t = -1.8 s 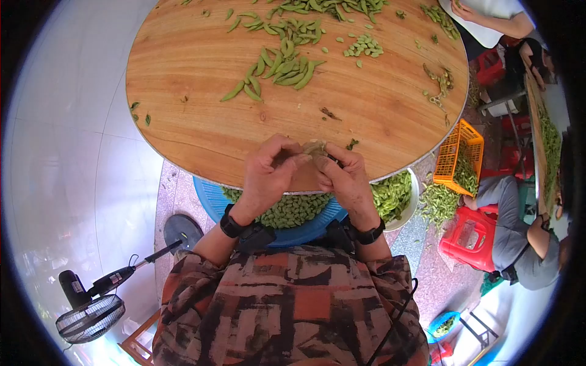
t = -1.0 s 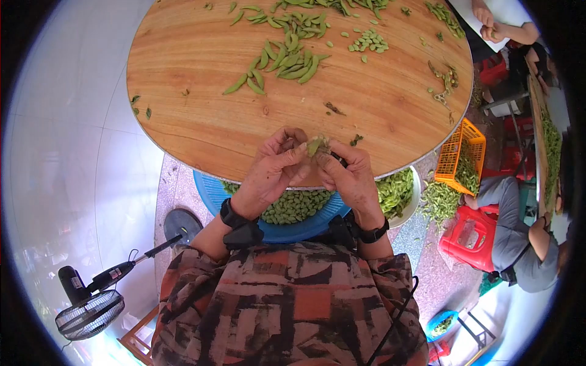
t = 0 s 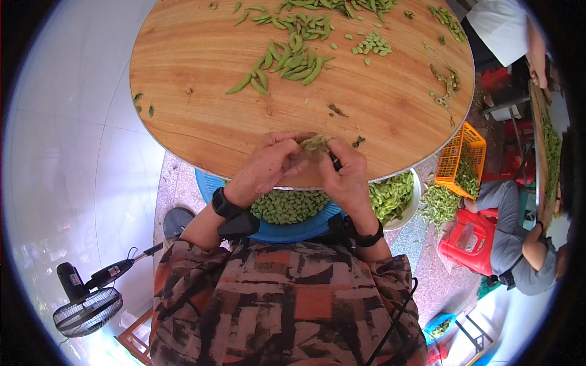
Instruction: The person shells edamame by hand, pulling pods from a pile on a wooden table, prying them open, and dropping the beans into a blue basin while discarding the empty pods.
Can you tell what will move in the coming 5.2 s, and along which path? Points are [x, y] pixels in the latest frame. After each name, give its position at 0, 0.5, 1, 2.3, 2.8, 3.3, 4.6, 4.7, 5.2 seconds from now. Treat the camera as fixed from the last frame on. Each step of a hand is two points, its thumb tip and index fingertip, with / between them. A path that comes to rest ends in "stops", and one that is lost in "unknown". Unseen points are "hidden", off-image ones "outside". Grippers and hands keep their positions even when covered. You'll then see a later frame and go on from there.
small black-handled knife: [334, 160] [418, 188] [417, 174] [349, 159] [336, 164] [362, 156] [343, 155] stops
green edamame pod: [314, 144] [399, 186] hidden hidden hidden hidden hidden hidden hidden
green edamame pod: [259, 87] [259, 87] [259, 89] [323, 146] [318, 142] [332, 150] hidden hidden hidden
green edamame pod: [240, 84] [240, 84] [240, 84] [240, 84] [240, 84] [240, 84] [314, 141] stops
left hand: [299, 144]/[315, 138] [266, 118]/[314, 130] [247, 88]/[255, 76] [325, 159]/[318, 155] [314, 141]/[322, 140] [310, 159]/[327, 150] [304, 146]/[306, 137] [306, 154]/[309, 148] [317, 156]/[317, 153]
right hand: [324, 152]/[323, 146] [409, 183]/[403, 171] [408, 174]/[401, 164] [333, 153]/[326, 147] [329, 152]/[328, 139] [344, 156]/[338, 143] [329, 155]/[320, 139] [330, 154]/[320, 138] [331, 151]/[322, 144]

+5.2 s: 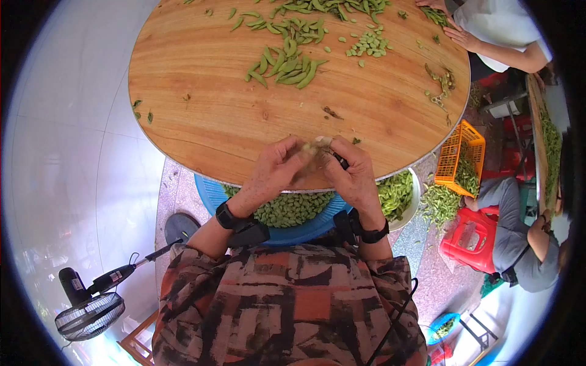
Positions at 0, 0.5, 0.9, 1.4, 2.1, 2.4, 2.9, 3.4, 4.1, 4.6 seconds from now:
small black-handled knife: [340, 159] [345, 156] [342, 161] [345, 161] [347, 158] [345, 159] [336, 162] [341, 156] [425, 190] [344, 172]
green edamame pod: [309, 147] [316, 146] [312, 155] [316, 155] [311, 163] [310, 161] [299, 151] [301, 147] [296, 144] [319, 164]
left hand: [312, 159]/[312, 156] [306, 153]/[308, 141] [303, 163]/[309, 154] [306, 155]/[314, 154] [310, 164]/[311, 162] [303, 149]/[309, 146] [307, 155]/[310, 150] [308, 152]/[316, 142] [302, 148]/[320, 141] [313, 180]/[330, 142]
right hand: [325, 154]/[316, 146] [330, 152]/[317, 147] [325, 157]/[315, 148] [329, 157]/[319, 149] [326, 159]/[321, 144] [324, 161]/[322, 143] [324, 159]/[323, 136] [325, 149]/[328, 128] [408, 194]/[406, 184] [324, 167]/[325, 147]

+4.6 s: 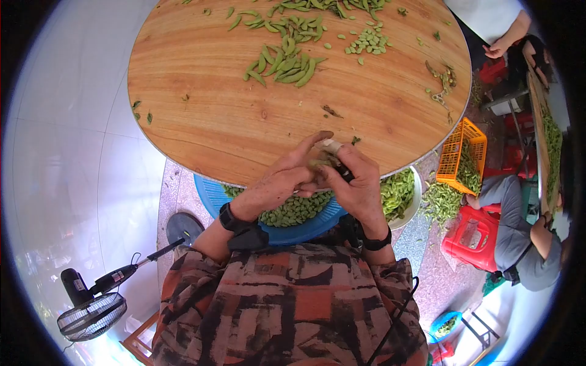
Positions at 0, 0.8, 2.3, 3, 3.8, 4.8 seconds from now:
small black-handled knife: [343, 171] [415, 166] [345, 159] [332, 164] [425, 177] [344, 150]
green edamame pod: [257, 78] [254, 75] [316, 148] [312, 141] hidden hidden
green edamame pod: [251, 69] [251, 69] [251, 69] [251, 69] [251, 69] [319, 130]
left hand: [312, 179]/[330, 141] [245, 77]/[253, 64] [312, 151]/[311, 150] [308, 146]/[320, 138] [268, 155]/[277, 145] [304, 136]/[305, 132]
right hand: [323, 167]/[324, 146] [403, 161]/[399, 150] [328, 155]/[321, 146] [324, 151]/[320, 136] [422, 181]/[414, 173] [327, 143]/[315, 142]

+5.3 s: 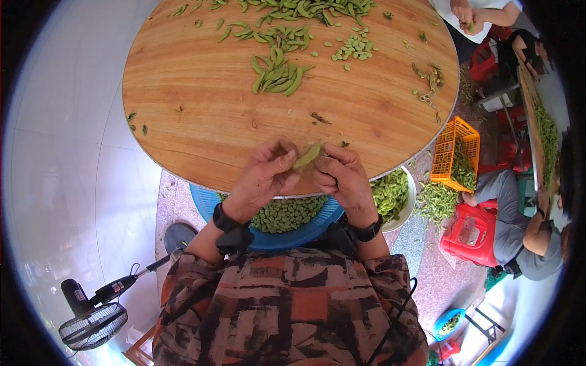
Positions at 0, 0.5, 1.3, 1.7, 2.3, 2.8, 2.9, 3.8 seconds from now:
green edamame pod: [308, 156] [304, 148] [308, 157] [310, 169] [310, 161] [309, 175] [310, 177] [310, 165]
left hand: [289, 155]/[293, 153] [302, 154]/[304, 142] [300, 164]/[301, 157] [301, 169]/[306, 167] [304, 166]/[307, 163] [310, 165]/[312, 177] [310, 168]/[314, 180] [302, 166]/[318, 156]
right hand: [321, 157]/[308, 150] [316, 164]/[310, 152] [323, 169]/[314, 153] [326, 170]/[315, 161] [321, 163]/[318, 153] [317, 163]/[311, 150] [317, 162]/[310, 150] [319, 154]/[318, 136]

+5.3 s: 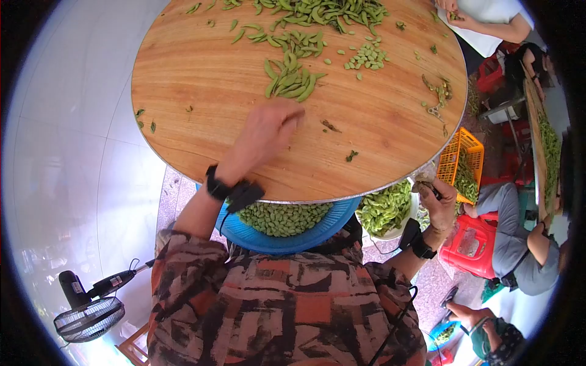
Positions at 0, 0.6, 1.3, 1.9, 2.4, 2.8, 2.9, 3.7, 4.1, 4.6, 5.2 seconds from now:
small black-handled knife: [433, 190] [374, 156] [354, 160] [344, 170] [344, 171] [327, 177] [329, 176] [346, 169] [343, 166] [386, 173] [416, 200]
green edamame pod: [308, 89] [324, 101] [333, 152] [323, 152] [320, 160] [315, 149] [314, 147] [325, 154] [317, 150] [364, 172] hidden
left hand: [296, 121]/[300, 109] [312, 112]/[313, 102] [319, 165]/[319, 159] [322, 159]/[315, 152] [316, 161]/[318, 151] [310, 147]/[325, 143] [311, 149]/[327, 144] [312, 152]/[321, 152] [301, 150]/[312, 141] [313, 201]/[322, 199] [286, 94]/[287, 87]
right hand: [420, 188]/[418, 178] [362, 150]/[355, 138] [341, 155]/[331, 151] [333, 169]/[327, 160] [332, 171]/[326, 163] [322, 164]/[322, 153] [319, 165]/[320, 148] [344, 152]/[337, 150] [327, 159]/[320, 148] [373, 177]/[365, 159] [407, 204]/[400, 195]

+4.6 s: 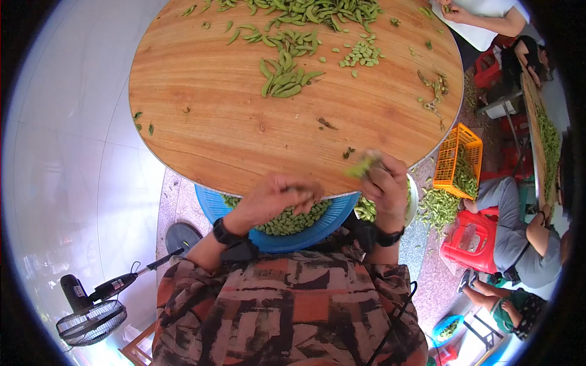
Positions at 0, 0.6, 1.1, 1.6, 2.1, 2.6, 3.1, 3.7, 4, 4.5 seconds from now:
small black-handled knife: [383, 168] [414, 195] [372, 165] [349, 162] [346, 164] [346, 168] [344, 162] [335, 170] [360, 160] [412, 197]
green edamame pod: hidden [279, 79] [328, 139] [322, 148] [324, 164] [317, 155] [313, 149] [314, 151] [330, 143] hidden
left hand: [310, 198]/[320, 196] [282, 93]/[282, 86] [320, 151]/[317, 140] [318, 160]/[315, 152] [315, 167]/[317, 151] [312, 155]/[313, 149] [299, 142]/[314, 143] [305, 151]/[312, 141] [304, 156]/[313, 153] [292, 183]/[298, 180]
right hand: [370, 172]/[361, 154] [405, 199]/[399, 191] [360, 164]/[351, 154] [334, 157]/[329, 164] [335, 164]/[330, 170] [332, 166]/[327, 160] [321, 163]/[325, 144] [319, 164]/[318, 144] [342, 159]/[343, 138] [399, 198]/[395, 192]

